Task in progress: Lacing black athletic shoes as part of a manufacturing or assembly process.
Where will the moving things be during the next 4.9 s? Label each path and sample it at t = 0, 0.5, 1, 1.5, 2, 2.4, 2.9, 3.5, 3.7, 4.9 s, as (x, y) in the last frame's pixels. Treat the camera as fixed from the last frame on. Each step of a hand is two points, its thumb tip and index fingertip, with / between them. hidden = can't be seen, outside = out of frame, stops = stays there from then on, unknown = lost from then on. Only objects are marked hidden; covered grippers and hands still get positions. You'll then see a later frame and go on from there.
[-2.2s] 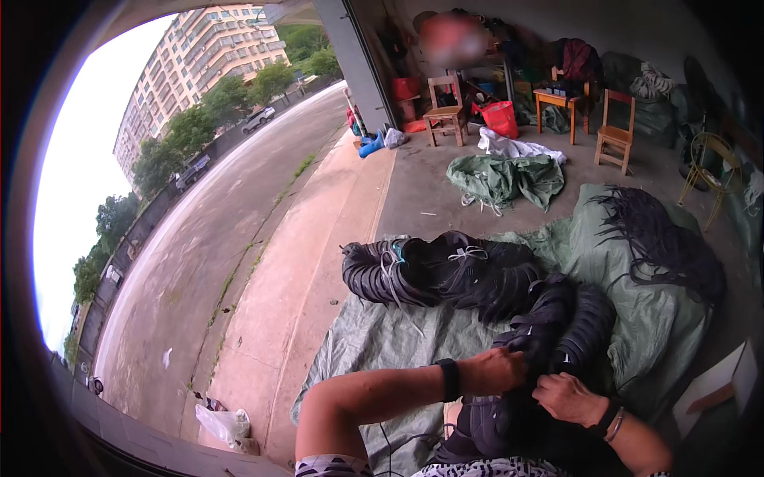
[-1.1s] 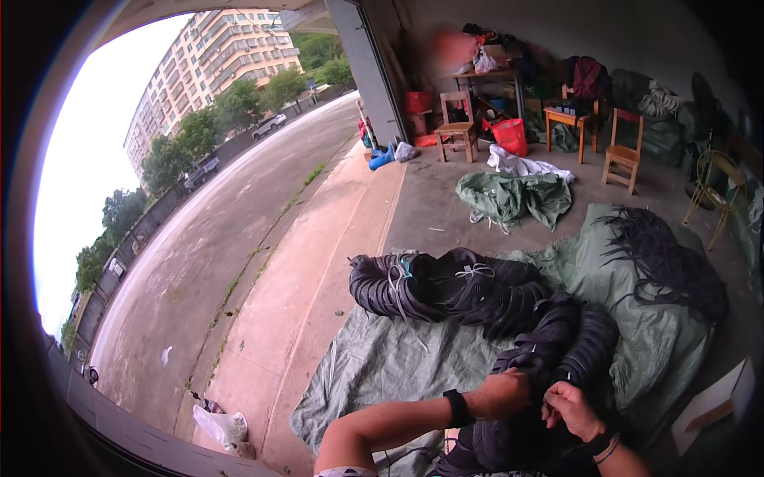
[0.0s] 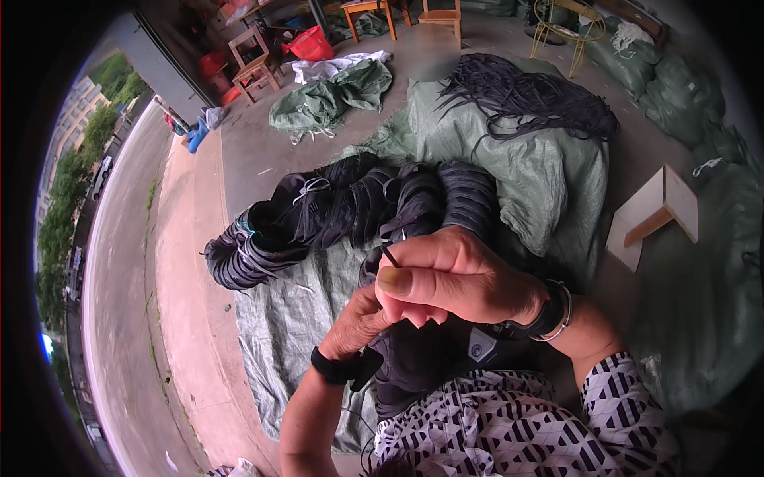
black athletic shoe upper: (408, 346) (396, 312) (402, 310) (402, 312) stops
black shoelace: (392, 262) (408, 310) (413, 309) (416, 300) (408, 322) (395, 316) (390, 313) (394, 316) (398, 313) (363, 317)
left hand: (401, 308)/(416, 299) (253, 314)/(260, 313) (398, 336)/(394, 321) (365, 311)/(371, 298) (373, 332)/(364, 331) (332, 309)/(332, 300) (307, 297)/(307, 288) (305, 294)/(305, 284) (297, 288)/(297, 283) (204, 314)/(201, 304)
right hand: (378, 284)/(400, 317) (602, 178)/(597, 192) (429, 290)/(435, 297) (446, 260)/(451, 260) (514, 231)/(509, 243) (442, 335)/(450, 336) (448, 335)/(456, 329) (460, 307)/(461, 301) (467, 294)/(457, 285) (425, 323)/(430, 315)

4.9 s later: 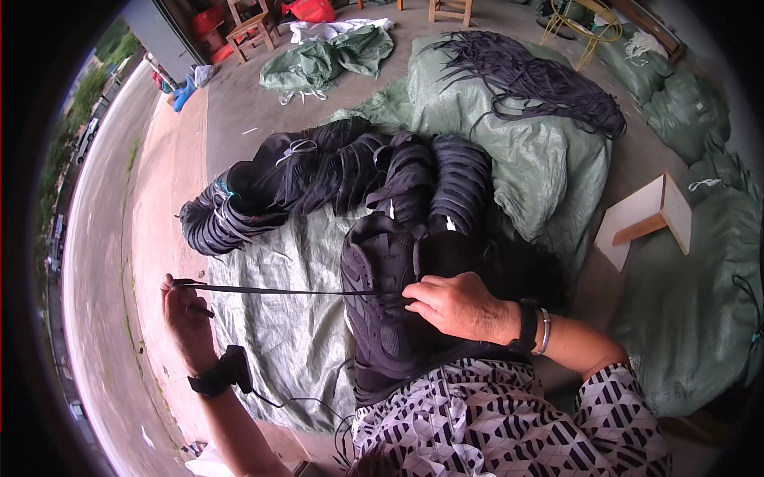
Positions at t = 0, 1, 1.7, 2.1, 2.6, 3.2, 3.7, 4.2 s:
black shoelace: (346, 293) (360, 299) (392, 294) (388, 298) (391, 297) (400, 294) (400, 298) (392, 293)
left hand: (174, 285)/(171, 274) (186, 303)/(185, 290) (334, 281)/(342, 285) (355, 303)/(358, 312) (366, 294)/(368, 304) (370, 290)/(362, 293) (363, 291)/(357, 301) (365, 291)/(367, 276)
right hand: (414, 305)/(420, 296) (459, 297)/(464, 299) (471, 242)/(462, 228) (475, 226)/(462, 214) (477, 226)/(473, 230) (454, 250)/(447, 244) (425, 284)/(428, 284) (432, 289)/(436, 286)

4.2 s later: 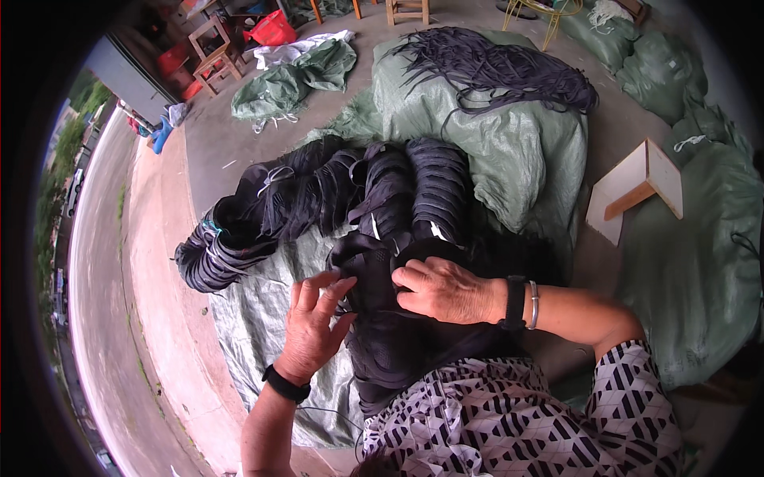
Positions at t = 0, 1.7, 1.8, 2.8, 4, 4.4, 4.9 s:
black shoelace: (376, 310) (378, 288) (378, 290) (390, 285) (373, 296) stops
left hand: (350, 312)/(349, 298) (343, 303)/(346, 298) (344, 303)/(346, 298) (368, 307)/(371, 304) (363, 289)/(359, 284) (355, 300)/(348, 299) (358, 302)/(352, 299)
right hand: (415, 301)/(419, 297) (395, 271)/(388, 274) (395, 272)/(387, 275) (399, 260)/(400, 256) (388, 288)/(392, 282) (383, 293)/(383, 290) (380, 291)/(381, 289)

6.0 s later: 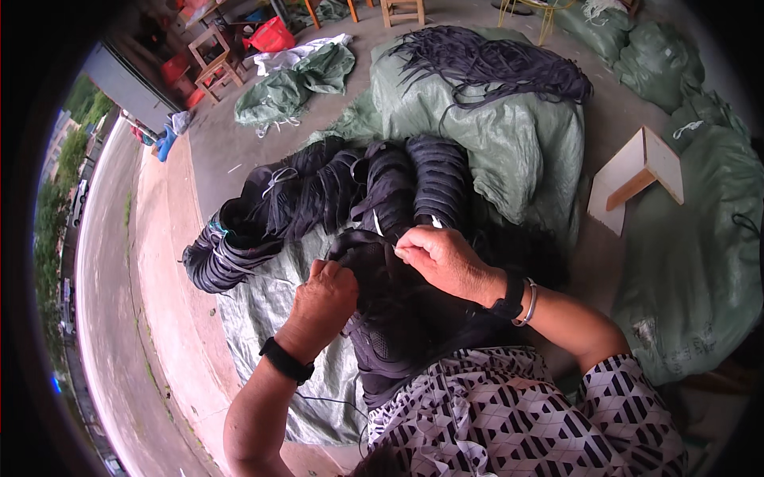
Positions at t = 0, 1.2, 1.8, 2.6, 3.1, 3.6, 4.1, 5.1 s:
black shoelace: (380, 281) (370, 298) (373, 299) (375, 301) (375, 301) (379, 302) (387, 288) (388, 287)
left hand: (350, 293)/(348, 287) (351, 294)/(350, 292) (352, 296)/(354, 292) (349, 292)/(344, 288) (356, 292)/(348, 288) (359, 287)/(348, 291) (323, 298)/(344, 313) (352, 326)/(346, 302)
right hand: (400, 254)/(404, 252) (378, 303)/(373, 284) (389, 310)/(376, 289) (393, 316)/(375, 289) (392, 317)/(373, 291) (395, 318)/(373, 290) (430, 276)/(441, 279) (499, 203)/(493, 212)

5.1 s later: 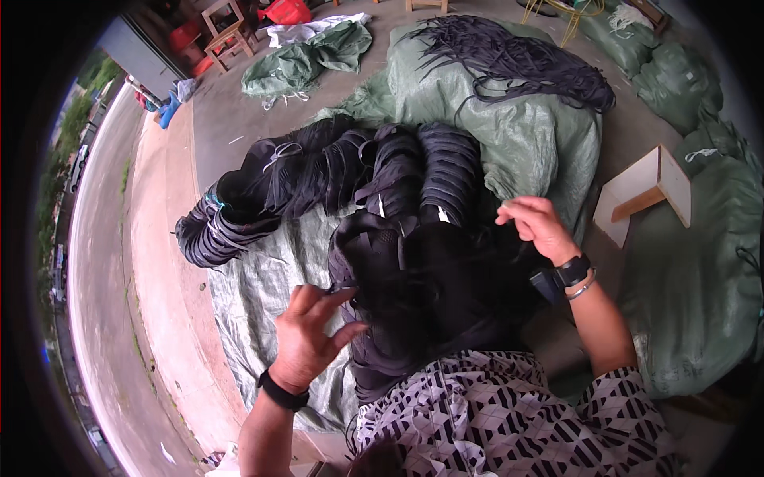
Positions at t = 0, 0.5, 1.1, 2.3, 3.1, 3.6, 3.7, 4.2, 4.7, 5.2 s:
black shoelace: (388, 281) (388, 282) (367, 287) (388, 281) (379, 288) (379, 287) (378, 288) (375, 278) (375, 276) (397, 261)
left hand: (348, 321)/(343, 295) (355, 298)/(341, 300) (326, 294)/(318, 295) (275, 318)/(279, 308) (342, 297)/(348, 305) (349, 293)/(349, 303) (349, 292)/(349, 301) (349, 275)/(351, 265) (345, 302)/(348, 288) (381, 295)/(377, 282)
right hand: (509, 203)/(502, 212) (420, 263)/(426, 261) (395, 312)/(411, 299) (522, 248)/(519, 244) (407, 276)/(413, 277) (412, 278)/(413, 274) (410, 274)/(413, 270) (416, 271)/(417, 268) (400, 278)/(405, 273) (388, 219)/(398, 218)

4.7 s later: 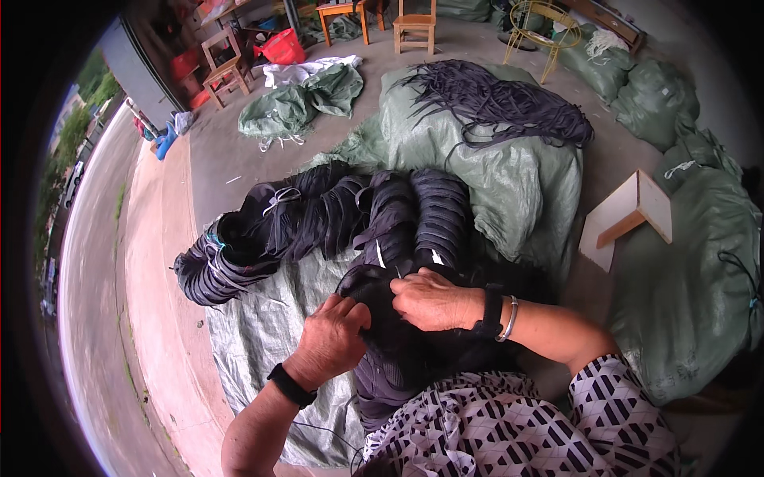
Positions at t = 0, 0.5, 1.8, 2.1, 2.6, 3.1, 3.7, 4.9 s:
black athletic shoe upper: (384, 334) (383, 336) (370, 344) (376, 339) (373, 345) (365, 356) (370, 336) (377, 332)
black shoelace: (382, 315) (403, 300) (360, 327) (383, 309) (386, 290) (453, 276) (379, 317) (372, 325)
left hand: (355, 338)/(359, 325) (388, 332)/(384, 320) (350, 331)/(347, 324) (378, 332)/(364, 323) (368, 337)/(358, 331) (404, 299)/(402, 276) (194, 328)/(202, 327) (333, 332)/(342, 336)
right hand: (404, 316)/(409, 311) (396, 264)/(404, 263) (362, 323)/(360, 317) (391, 285)/(398, 285) (428, 237)/(427, 252) (690, 38)/(697, 41) (617, 174)/(612, 184) (407, 307)/(408, 304)

